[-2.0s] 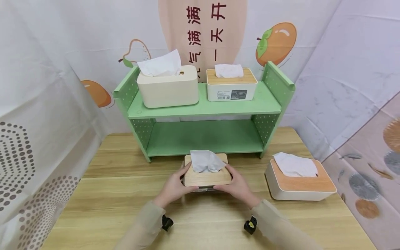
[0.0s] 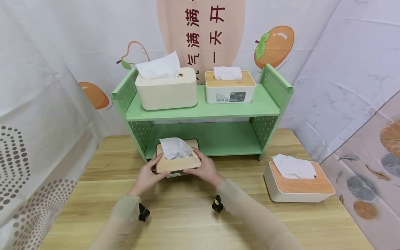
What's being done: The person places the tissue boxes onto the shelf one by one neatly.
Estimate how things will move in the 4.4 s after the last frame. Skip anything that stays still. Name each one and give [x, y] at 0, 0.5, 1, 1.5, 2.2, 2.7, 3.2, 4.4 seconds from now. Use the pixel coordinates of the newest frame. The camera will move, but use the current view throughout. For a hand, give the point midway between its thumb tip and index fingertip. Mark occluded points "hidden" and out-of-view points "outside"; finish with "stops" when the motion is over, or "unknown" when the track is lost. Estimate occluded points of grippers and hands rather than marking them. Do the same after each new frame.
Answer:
dark tissue box with light wooden lid: [178, 158] [176, 153] [176, 149] [176, 146] [176, 147] [176, 146] [174, 143] [173, 135]
left hand: [163, 164] [161, 159] [162, 154] [161, 152] [161, 162] [163, 170] [162, 166] unknown
right hand: [186, 160] [183, 155] [182, 150] [182, 149] [186, 162] [188, 170] [186, 168] [184, 159]

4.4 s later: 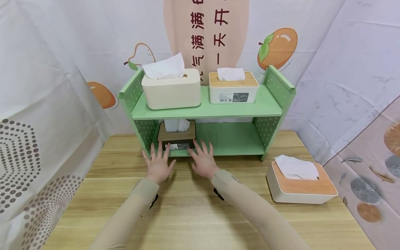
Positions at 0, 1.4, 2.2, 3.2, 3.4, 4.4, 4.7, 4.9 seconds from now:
white tissue box with orange wooden lid: [302, 183] [302, 183] [302, 183] [302, 183] [302, 183] [299, 183] [296, 182] [292, 182]
right hand: [187, 158] [201, 166] [227, 164] [295, 161] [308, 163] [319, 169] [317, 169] [310, 169]

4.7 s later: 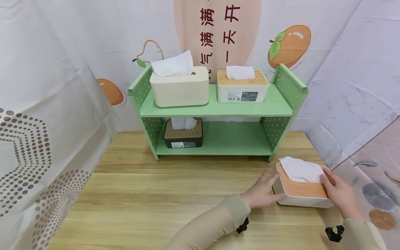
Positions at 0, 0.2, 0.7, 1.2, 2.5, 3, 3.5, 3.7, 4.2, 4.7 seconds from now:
white tissue box with orange wooden lid: [306, 185] [301, 184] [283, 182] [272, 181] [248, 183] [247, 181] [245, 161] [243, 156] [241, 152] [239, 146]
left hand: [283, 184] [279, 184] [268, 188] [256, 186] [229, 190] [228, 188] [224, 169] [222, 163] [221, 157] [221, 151]
right hand: [327, 172] [320, 172] [301, 172] [290, 173] [263, 189] [263, 188] [261, 170] [259, 165] [257, 159] [255, 152]

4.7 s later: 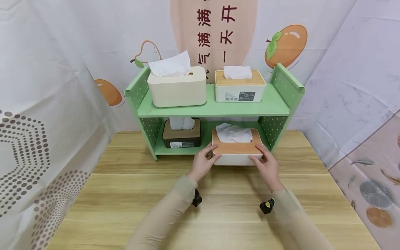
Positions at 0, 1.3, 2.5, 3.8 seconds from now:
white tissue box with orange wooden lid: [237, 146] [237, 139] [237, 139] [236, 128]
left hand: [219, 151] [219, 141] [226, 167] unknown
right hand: [253, 152] [252, 145] [245, 161] [239, 148]

